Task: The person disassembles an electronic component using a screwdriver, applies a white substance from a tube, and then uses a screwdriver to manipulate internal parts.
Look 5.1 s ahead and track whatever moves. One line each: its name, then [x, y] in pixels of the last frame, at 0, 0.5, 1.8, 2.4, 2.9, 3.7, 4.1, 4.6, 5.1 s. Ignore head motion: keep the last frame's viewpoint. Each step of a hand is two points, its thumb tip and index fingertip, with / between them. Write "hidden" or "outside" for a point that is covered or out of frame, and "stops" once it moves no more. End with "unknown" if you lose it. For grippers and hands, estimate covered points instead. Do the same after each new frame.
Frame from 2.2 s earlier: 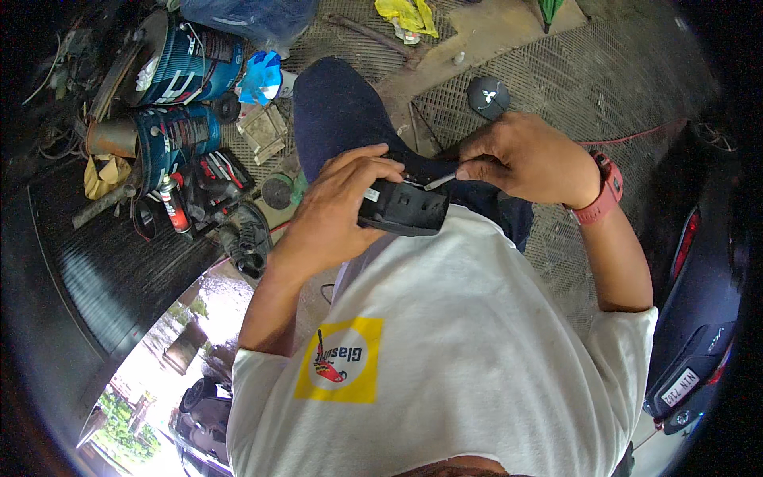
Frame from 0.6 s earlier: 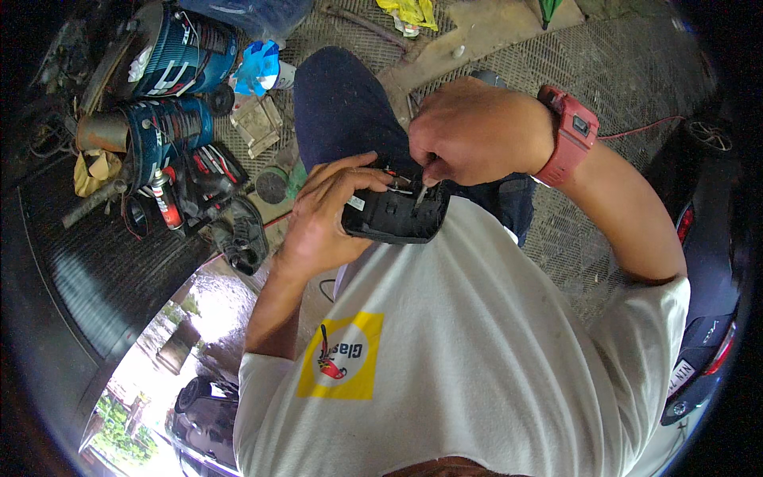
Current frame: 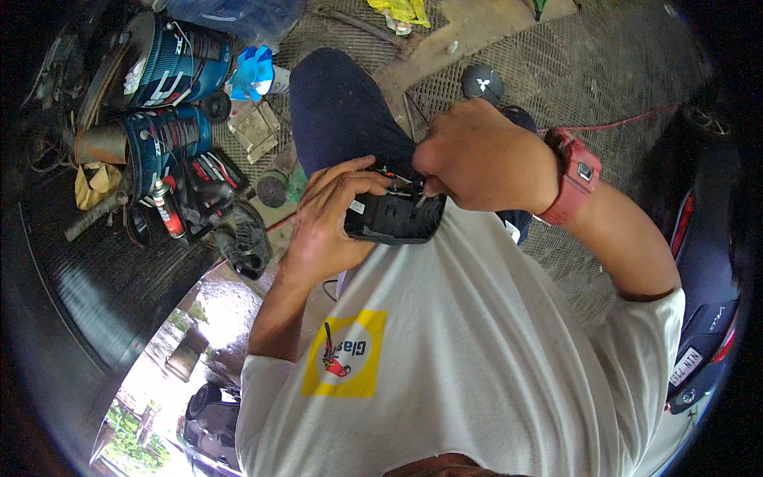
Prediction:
black plastic electronic housing: [395, 211] [384, 186] [411, 198] [416, 198] [417, 198] [423, 208] [426, 214] [420, 182] [422, 179]
flathead screwdriver: [424, 194] [428, 186] [433, 171] [444, 173] [475, 179] [453, 181] [443, 186] [445, 173] [441, 176]
left hand: [378, 220]/[378, 190] [376, 201]/[363, 160] [407, 225]/[405, 172] [393, 206]/[410, 166] [398, 215]/[404, 173] [428, 239]/[416, 184] [435, 238]/[428, 189] [432, 213]/[413, 157] [433, 211]/[414, 150]
right hand: [436, 185]/[443, 170] [448, 221]/[440, 189] [431, 229]/[424, 170] [441, 227]/[440, 180] [469, 197]/[466, 172] [459, 182]/[464, 173] [457, 185]/[451, 172] [463, 205]/[455, 176] [471, 215]/[443, 169]

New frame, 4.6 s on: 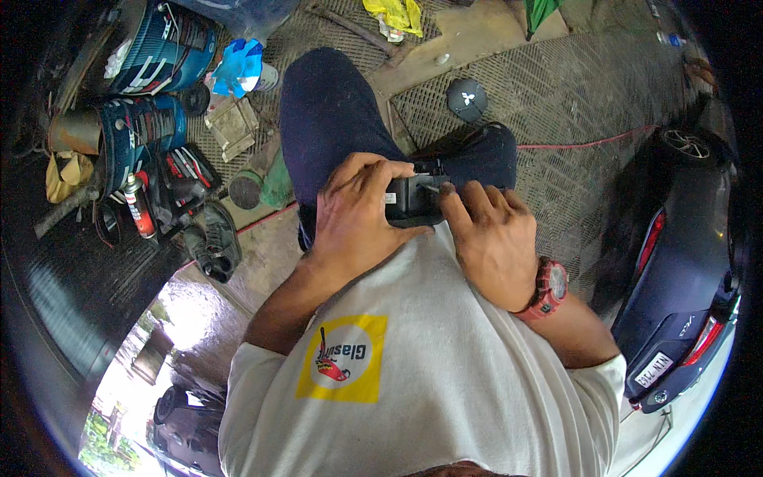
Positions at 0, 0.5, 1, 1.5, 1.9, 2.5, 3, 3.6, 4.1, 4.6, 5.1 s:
black plastic electronic housing: [411, 197] [414, 195] [419, 199] [416, 203] [417, 210] [417, 212] [420, 223] [418, 180] [419, 184] [411, 178] [397, 210]
flathead screwdriver: [439, 191] [435, 193] [462, 195] [458, 197] [457, 193] [443, 187] [441, 199] [437, 175] [446, 198] [472, 175] [435, 185]
left hand: [420, 227]/[408, 172] [422, 226]/[410, 165] [416, 233]/[413, 173] [415, 235]/[403, 178] [415, 238]/[409, 187] [415, 239]/[415, 190] [416, 250]/[419, 205] [423, 201]/[411, 156] [419, 209]/[415, 155] [408, 208]/[406, 152] [393, 247]/[388, 187]
right hand: [454, 223]/[448, 195] [461, 232]/[438, 187] [473, 214]/[456, 187] [470, 199]/[460, 195] [473, 192]/[468, 191] [456, 174]/[455, 170] [448, 184]/[440, 178] [454, 224]/[446, 179] [457, 217]/[444, 190] [455, 214]/[460, 170] [406, 248]/[408, 185]

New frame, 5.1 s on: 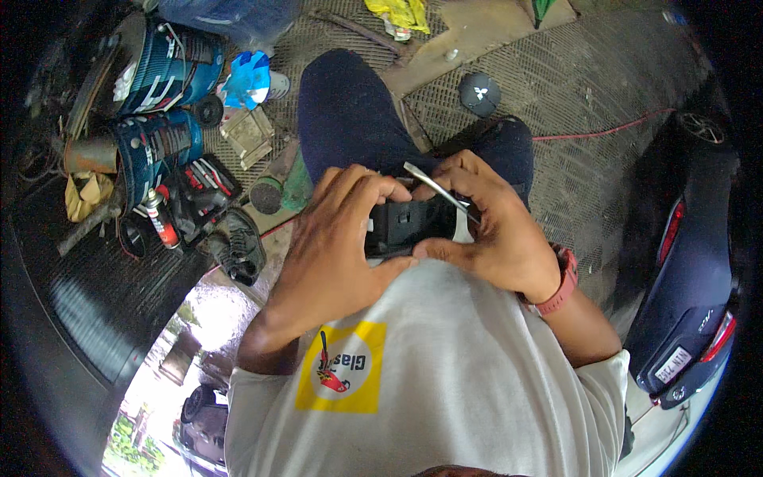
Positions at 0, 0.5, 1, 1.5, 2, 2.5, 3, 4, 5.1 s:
flathead screwdriver: [445, 193] [416, 192] [462, 214] [448, 205] [446, 213] [436, 212] [448, 201] [472, 182] [437, 202]
left hand: [407, 254]/[398, 198] [404, 254]/[395, 206] [415, 243]/[404, 190] [417, 241]/[405, 191] [419, 239]/[409, 187] [415, 243]/[404, 193] [418, 246]/[410, 200] [374, 247]/[372, 193] [361, 241]/[381, 203]
right hand: [418, 256]/[418, 195] [413, 246]/[410, 195] [473, 218]/[466, 207] [465, 215]/[458, 204] [471, 227]/[455, 210] [464, 234]/[450, 214] [445, 207]/[442, 197] [449, 219]/[453, 190] [438, 209]/[439, 198]

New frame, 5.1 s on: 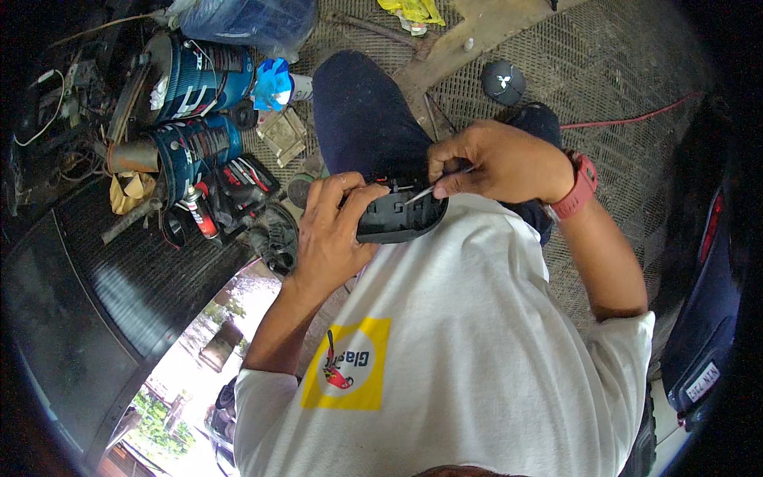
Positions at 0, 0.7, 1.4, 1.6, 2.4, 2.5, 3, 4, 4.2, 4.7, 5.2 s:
black plastic electronic housing: [398, 211] [408, 219] [399, 185] [397, 186] [397, 191] [396, 191] [395, 194] [368, 195] stops
flathead screwdriver: [436, 186] [419, 193] [421, 183] [421, 187] [461, 170] [445, 172] [418, 171] [439, 176] [425, 203] [409, 207] [414, 199]
left hand: [369, 227]/[382, 189] [377, 234]/[399, 200] [396, 210]/[386, 160] [405, 214]/[387, 161] [401, 226]/[379, 168] [400, 225]/[380, 167] [400, 223]/[378, 168] [360, 241]/[357, 178] [363, 243]/[359, 181] [370, 245]/[368, 186] [371, 244]/[363, 181]
right hand: [436, 193]/[440, 183] [425, 192]/[427, 174] [445, 221]/[432, 198] [451, 218]/[434, 196] [445, 206]/[443, 164] [432, 220]/[427, 160] [419, 222]/[410, 167] [457, 189]/[440, 168] [439, 211]/[430, 197] [442, 229]/[423, 204] [419, 203]/[426, 193]

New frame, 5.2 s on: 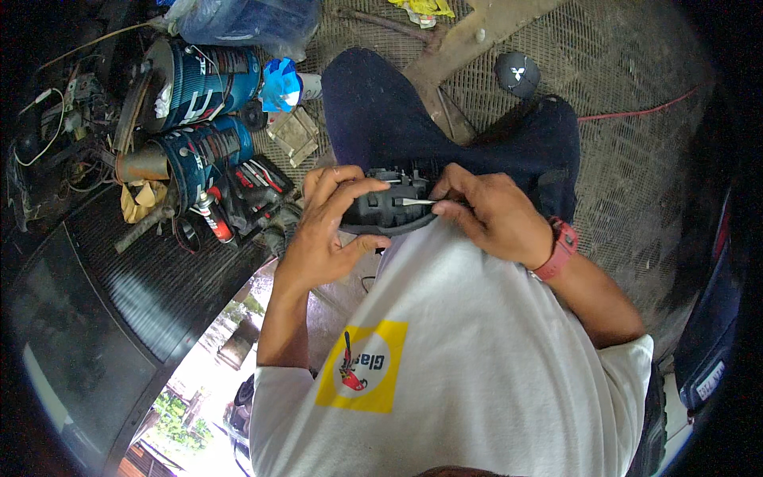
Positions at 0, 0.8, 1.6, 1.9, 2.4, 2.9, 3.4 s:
black plastic electronic housing: [389, 200] [381, 197] [386, 198] [410, 214] [426, 218] [427, 221] [426, 205]
flathead screwdriver: [433, 203] [475, 147] [456, 126] [438, 143] [448, 149] [440, 155] [456, 138]
left hand: [389, 249]/[379, 185] [374, 245]/[364, 185] [379, 241]/[377, 179] [399, 264]/[404, 198] [416, 262]/[432, 206] [412, 262]/[429, 213] [405, 248]/[426, 180]
right hand: [438, 207]/[445, 196] [454, 185]/[467, 165] [424, 186]/[430, 137] [424, 197]/[424, 168] [432, 201]/[432, 164] [430, 204]/[434, 164] [437, 185]/[436, 152]

